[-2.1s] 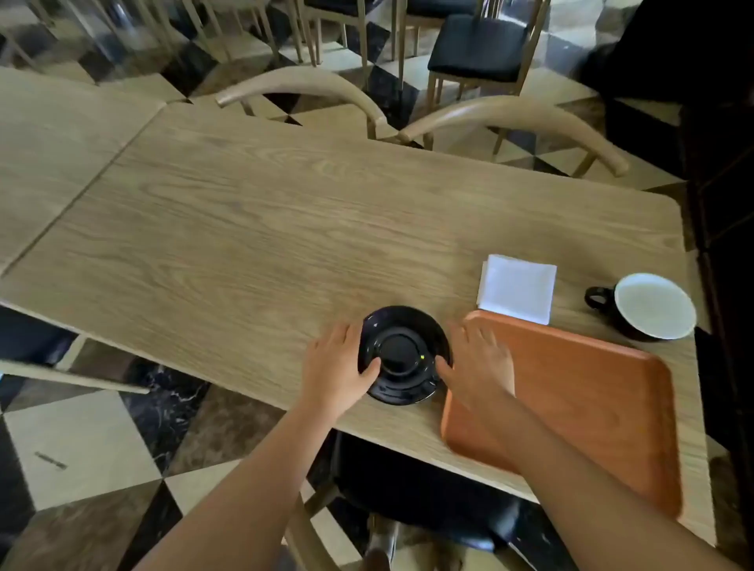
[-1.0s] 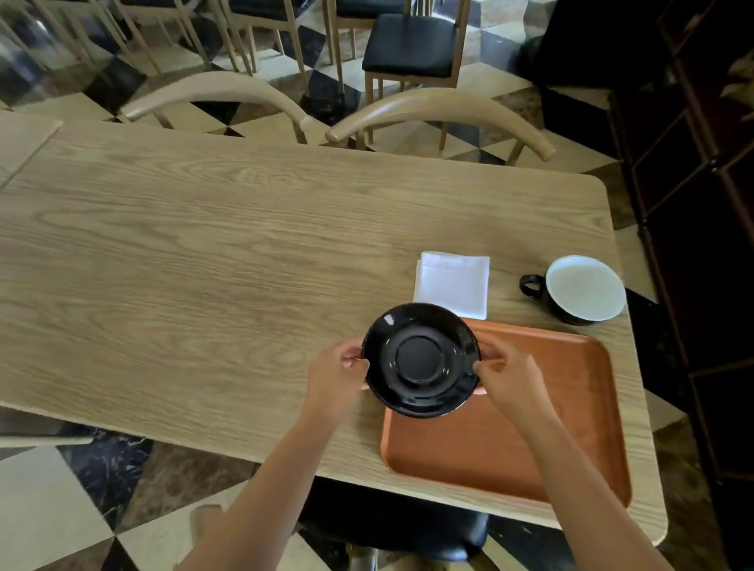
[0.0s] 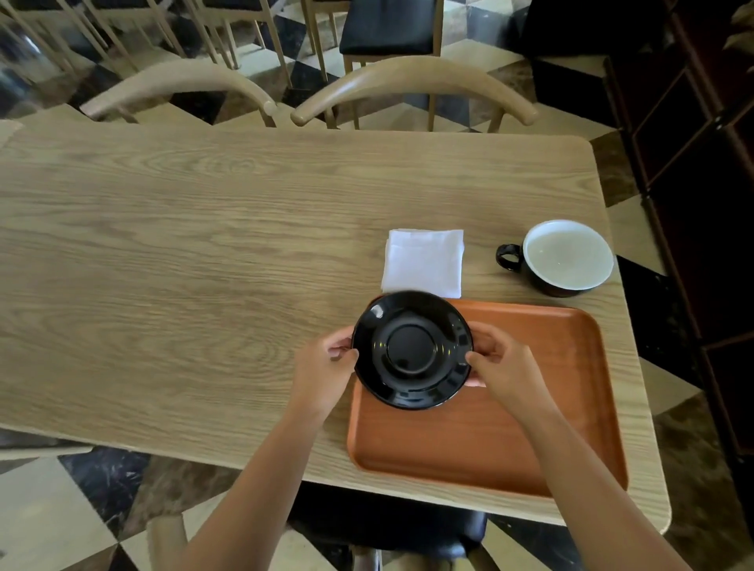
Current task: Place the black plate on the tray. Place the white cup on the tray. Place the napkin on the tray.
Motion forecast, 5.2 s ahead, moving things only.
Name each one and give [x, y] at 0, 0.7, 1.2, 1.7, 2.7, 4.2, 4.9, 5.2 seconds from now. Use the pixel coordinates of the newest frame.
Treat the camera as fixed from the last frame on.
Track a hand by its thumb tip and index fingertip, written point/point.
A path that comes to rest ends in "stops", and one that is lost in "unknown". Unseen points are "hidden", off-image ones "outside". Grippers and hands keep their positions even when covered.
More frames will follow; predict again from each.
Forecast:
black cup with white interior: [565, 258] [565, 258] [561, 259] [571, 287] [563, 325] stops
folded white napkin: [424, 263] [424, 263] [424, 263] [424, 263] [424, 263] [423, 253] [516, 319] [563, 429]
left hand: [353, 354]/[364, 327] [523, 287]/[530, 241] [543, 288]/[531, 258] [560, 325]/[533, 294] [554, 372]/[534, 322] [401, 248]/[410, 245] [457, 311]/[436, 305] [511, 424]/[515, 410]
right hand: [468, 356]/[458, 327] [591, 284]/[604, 239] [583, 316]/[591, 293] [598, 342]/[608, 318] [595, 360]/[599, 338] [452, 256]/[447, 234] [569, 316]/[575, 281] [610, 438]/[609, 406]

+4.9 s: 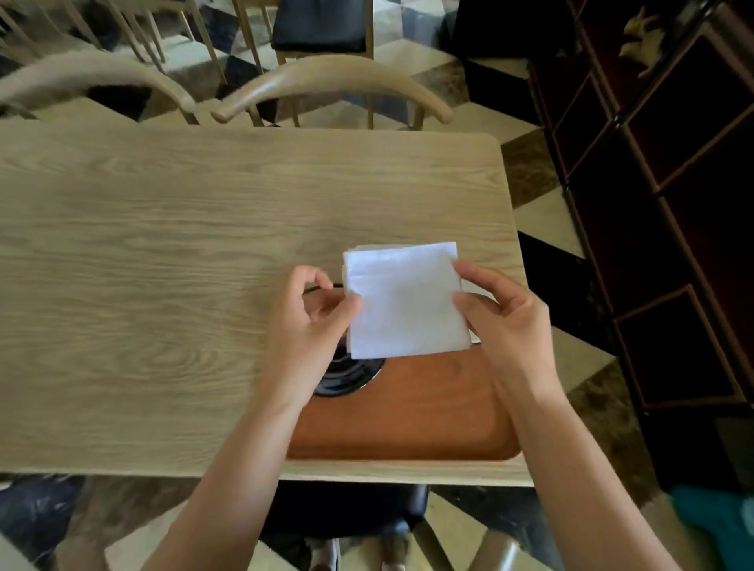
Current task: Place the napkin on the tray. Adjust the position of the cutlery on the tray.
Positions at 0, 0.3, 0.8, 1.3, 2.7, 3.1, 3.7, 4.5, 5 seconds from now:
black cup with white interior: [468, 304] [468, 304] [468, 304] [468, 304] [468, 304] [468, 304] [468, 304] [458, 310] [444, 315]
folded white napkin: [405, 300] [453, 395] [457, 406] [457, 409] stops
left hand: [357, 298]/[334, 292] [412, 397]/[414, 384] [430, 437]/[433, 389] [438, 464]/[434, 411] [322, 453]/[319, 403] [323, 452]/[318, 404] [362, 401]/[347, 354] [436, 325]/[429, 293] [420, 338]/[410, 297]
right hand: [456, 294]/[456, 263] [498, 400]/[492, 371] [497, 425]/[485, 388] [485, 437]/[482, 403] [384, 429]/[377, 400] [384, 430]/[377, 401] [410, 381]/[405, 352] [492, 321]/[489, 282] [479, 327]/[481, 289]

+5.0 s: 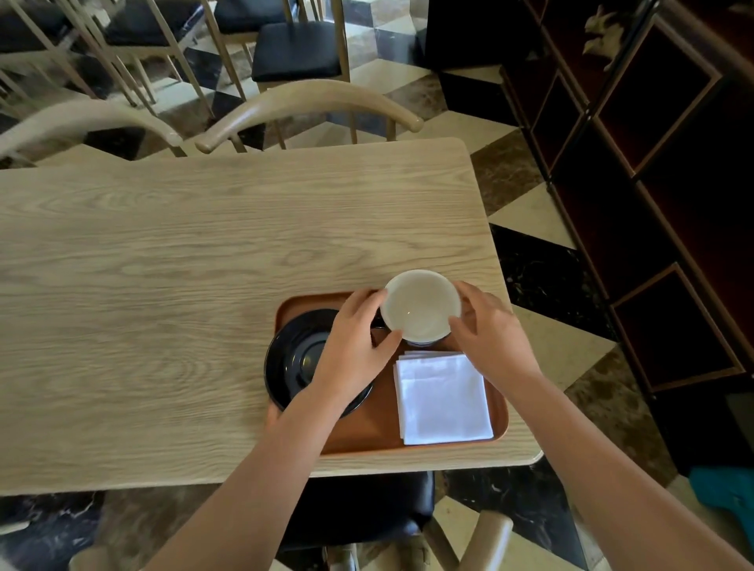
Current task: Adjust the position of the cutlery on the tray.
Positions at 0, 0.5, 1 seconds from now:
folded white napkin: [443, 398] [441, 394] [425, 397]
left hand: [398, 331]/[387, 294] [437, 429]/[444, 395] [420, 430]/[427, 397]
right hand: [452, 314]/[451, 279] [464, 408]/[463, 383] [450, 406]/[453, 389]

